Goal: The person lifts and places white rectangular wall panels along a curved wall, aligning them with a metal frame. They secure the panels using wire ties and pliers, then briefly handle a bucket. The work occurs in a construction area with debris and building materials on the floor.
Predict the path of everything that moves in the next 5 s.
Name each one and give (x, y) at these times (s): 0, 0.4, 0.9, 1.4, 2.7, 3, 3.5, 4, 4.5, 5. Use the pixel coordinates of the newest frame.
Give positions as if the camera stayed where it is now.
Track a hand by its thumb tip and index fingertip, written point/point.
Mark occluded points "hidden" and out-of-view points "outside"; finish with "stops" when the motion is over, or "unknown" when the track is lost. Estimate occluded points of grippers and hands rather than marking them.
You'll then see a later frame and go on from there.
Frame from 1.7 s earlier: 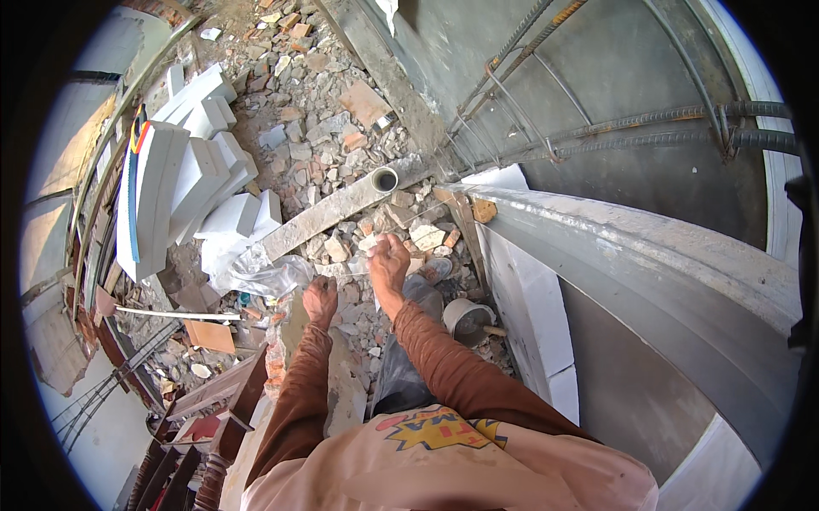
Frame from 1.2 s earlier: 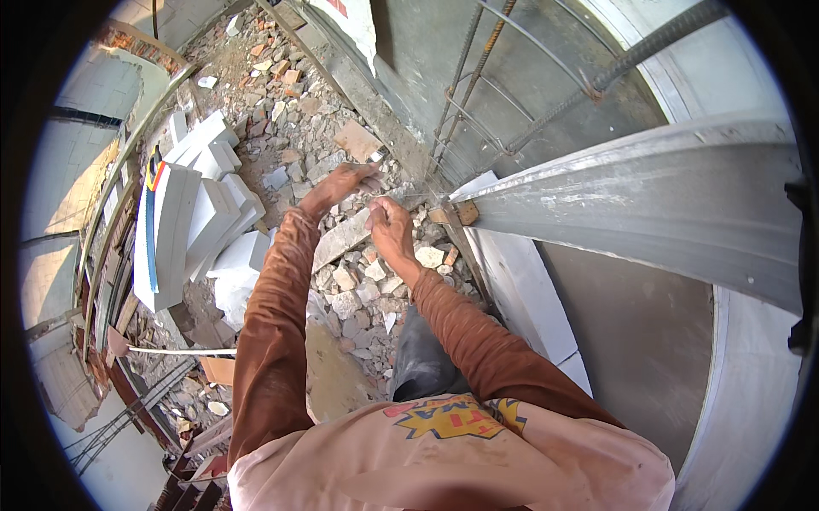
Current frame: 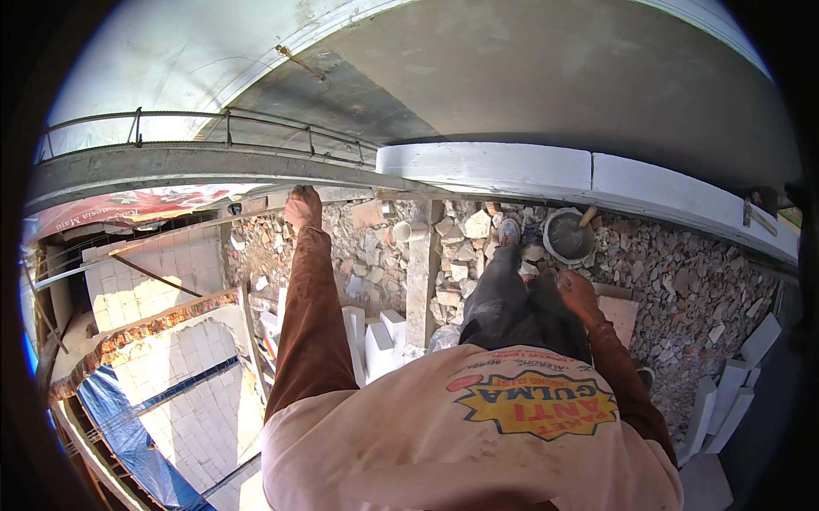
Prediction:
thin tying line: (311, 189) (310, 200) (314, 222) (361, 242) (343, 252) (385, 213) (363, 148) (361, 144) (369, 155) (356, 153)
left hand: (308, 185)/(305, 192) (311, 192)/(308, 202) (314, 215)/(313, 224) (317, 242)/(318, 257) (347, 258)/(347, 280) (388, 253)/(381, 255) (325, 159)/(341, 153) (343, 144)/(355, 140) (323, 163)/(330, 156) (293, 192)/(298, 197)
right hand: (559, 284)/(564, 273) (583, 284)/(585, 275) (571, 275)/(574, 267) (413, 240)/(416, 234) (347, 235)/(344, 242) (383, 194)/(385, 198) (359, 147)/(360, 144) (353, 147)/(355, 144) (369, 159)/(371, 163) (368, 154)/(369, 159)

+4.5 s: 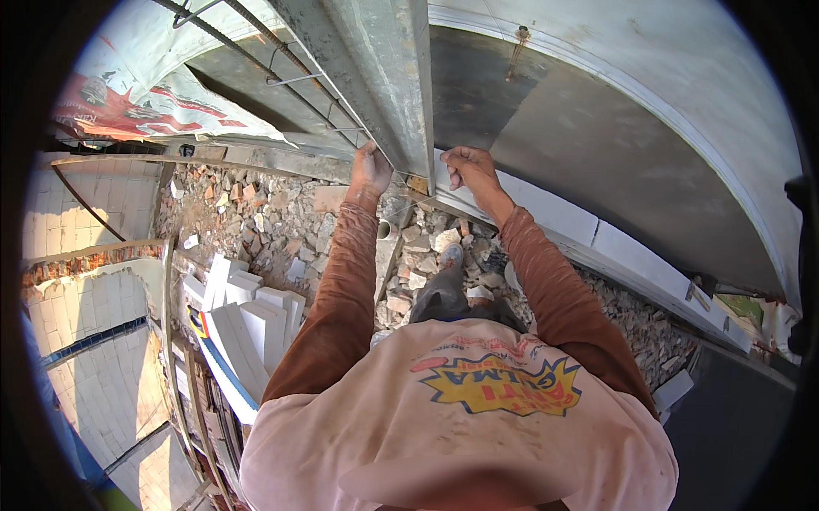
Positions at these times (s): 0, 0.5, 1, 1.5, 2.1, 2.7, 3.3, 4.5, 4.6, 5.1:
thin tying line: (439, 153) (443, 148) (445, 208) (403, 176) (403, 208) (412, 197) (416, 195) (406, 196) stops
left hand: (377, 138)/(384, 133) (335, 157)/(339, 164) (365, 193)/(368, 194) (363, 225)/(368, 234) (401, 245)/(409, 244) (419, 181)/(431, 183) (409, 183)/(417, 187) (400, 176)/(392, 185) (399, 177)/(391, 187) (399, 179)/(402, 185)
right hand: (446, 159)/(444, 163) (465, 158)/(461, 162) (468, 207)/(463, 209) (455, 171)/(452, 164) (406, 219)/(401, 221) (417, 221)/(411, 222) (433, 220)/(431, 222) (428, 222)/(424, 217) (427, 223)/(424, 218) (423, 207)/(424, 194)

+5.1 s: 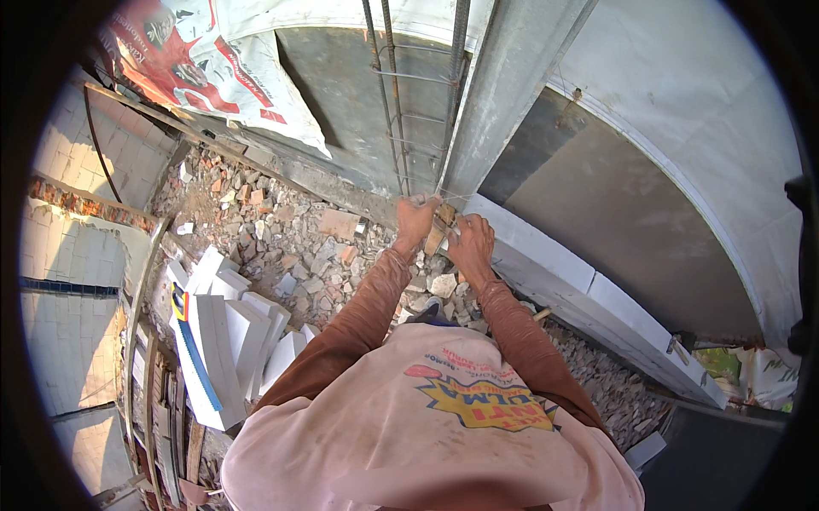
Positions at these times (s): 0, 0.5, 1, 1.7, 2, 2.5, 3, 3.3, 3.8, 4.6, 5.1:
thin tying line: (443, 212) (439, 196) (446, 198) (439, 198) (441, 222) (447, 199) (443, 199) (442, 199) stops
left hand: (439, 198)/(439, 206) (438, 200)/(442, 200) (439, 200)/(442, 201) (438, 199)/(442, 200) (439, 196)/(442, 201) (440, 198)/(440, 202) (438, 200)/(439, 201) (431, 197)/(432, 194) (437, 175)/(435, 170) (439, 175)/(436, 170) (430, 177)/(427, 175)
right hand: (457, 226)/(460, 215) (447, 196)/(448, 207) (456, 197)/(453, 200) (449, 198)/(445, 206) (446, 292)/(445, 279) (454, 230)/(464, 208) (444, 207)/(444, 212) (448, 212)/(448, 219) (447, 213)/(450, 225) (438, 221)/(443, 228) (431, 229)/(435, 231)

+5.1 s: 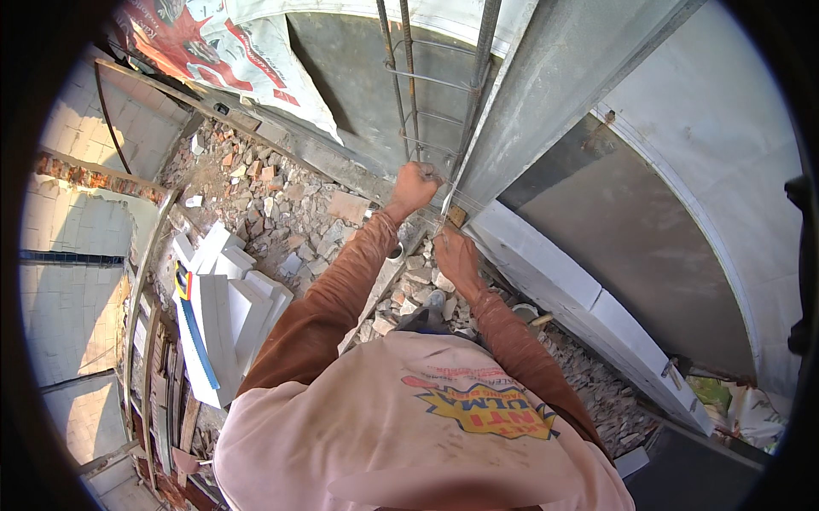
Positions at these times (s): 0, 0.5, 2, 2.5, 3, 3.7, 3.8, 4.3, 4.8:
thin tying line: (450, 198) (441, 201) (434, 191) (439, 193) (441, 195) (445, 192) (443, 191) stops
left hand: (443, 180)/(440, 177) (438, 191)/(437, 185) (427, 181)/(425, 173) (436, 191)/(434, 188) (434, 199)/(425, 188) (442, 194)/(442, 194) (440, 193)/(437, 190) (443, 189)/(441, 190) (433, 187)/(434, 186)
right hand: (439, 235)/(443, 236) (422, 230)/(424, 228) (447, 192)/(438, 193) (437, 201)/(434, 200) (448, 188)/(443, 186) (439, 202)/(433, 201) (436, 199)/(435, 196) (434, 198)/(429, 197) (423, 208)/(427, 203)

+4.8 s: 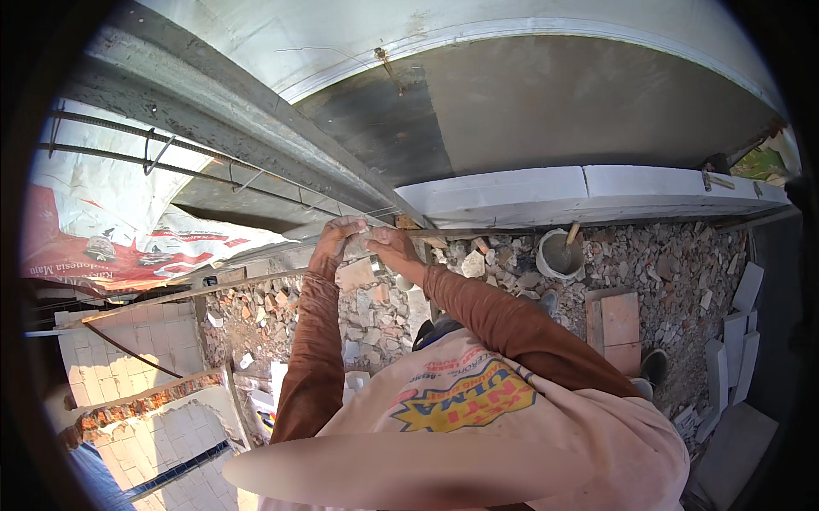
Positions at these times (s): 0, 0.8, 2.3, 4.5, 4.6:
thin tying line: (367, 222) (405, 248) hidden hidden hidden
left hand: (361, 222)/(362, 220) (348, 223)/(334, 226) (545, 274)/(543, 269) (724, 274)/(716, 269) (725, 277)/(717, 271)
right hand: (366, 244)/(370, 236) (481, 274)/(480, 273) (614, 367)/(612, 367) (725, 359)/(722, 358) (728, 359)/(725, 358)

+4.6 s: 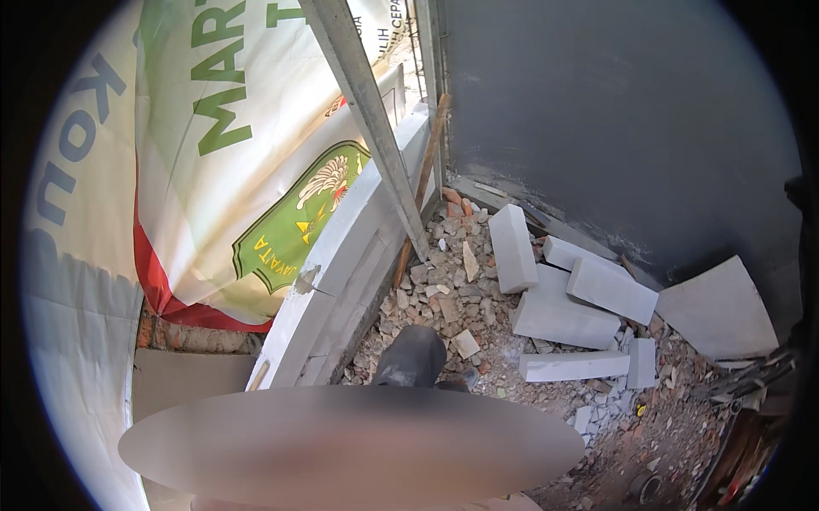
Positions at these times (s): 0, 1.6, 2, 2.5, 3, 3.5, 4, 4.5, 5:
thin tying line: hidden hidden hidden (444, 128) (456, 117) (447, 99) (438, 94) stops
left hand: (347, 436)/(340, 436) (359, 364)/(354, 374) (403, 235)/(397, 246) (429, 177)/(428, 187) (424, 198)/(425, 210) (425, 167)/(425, 178) (421, 149)/(422, 159) (399, 99)/(397, 102) (404, 107)/(405, 112)
right hand: (492, 435)/(491, 433) (516, 267)/(513, 272) (481, 142)/(482, 146) (447, 134)/(444, 135) (460, 117)/(455, 119) (449, 100)/(445, 99) (444, 95)/(438, 91) (444, 96)/(437, 93) (443, 93)/(440, 84)

